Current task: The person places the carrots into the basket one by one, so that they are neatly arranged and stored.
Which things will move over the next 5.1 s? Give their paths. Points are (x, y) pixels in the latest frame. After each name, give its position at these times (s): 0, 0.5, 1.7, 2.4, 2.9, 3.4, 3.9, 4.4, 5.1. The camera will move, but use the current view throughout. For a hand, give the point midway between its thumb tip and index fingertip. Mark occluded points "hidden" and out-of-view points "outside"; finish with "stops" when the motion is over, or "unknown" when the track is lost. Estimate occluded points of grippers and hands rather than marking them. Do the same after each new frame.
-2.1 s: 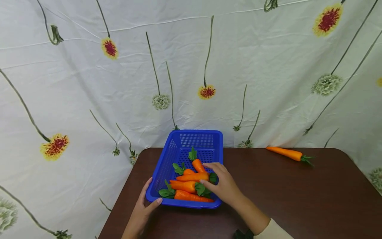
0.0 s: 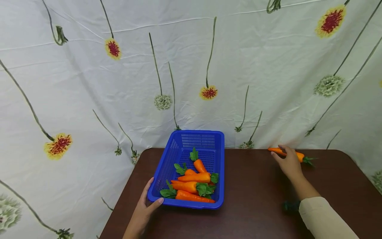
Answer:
long orange carrot with green top: (291, 155) (289, 153) (289, 155) (287, 154) (278, 153) (265, 154) (258, 159) (248, 165) (225, 176)
right hand: (267, 148) (278, 147) (286, 156) (283, 155) (275, 154) (263, 156) (255, 160) (245, 166) (224, 177)

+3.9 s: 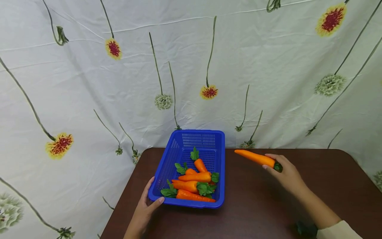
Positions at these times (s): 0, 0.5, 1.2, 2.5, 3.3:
long orange carrot with green top: (258, 159) (248, 164) (225, 175) (191, 178) (185, 192)
right hand: (256, 160) (246, 165) (224, 177) (191, 179) (190, 178)

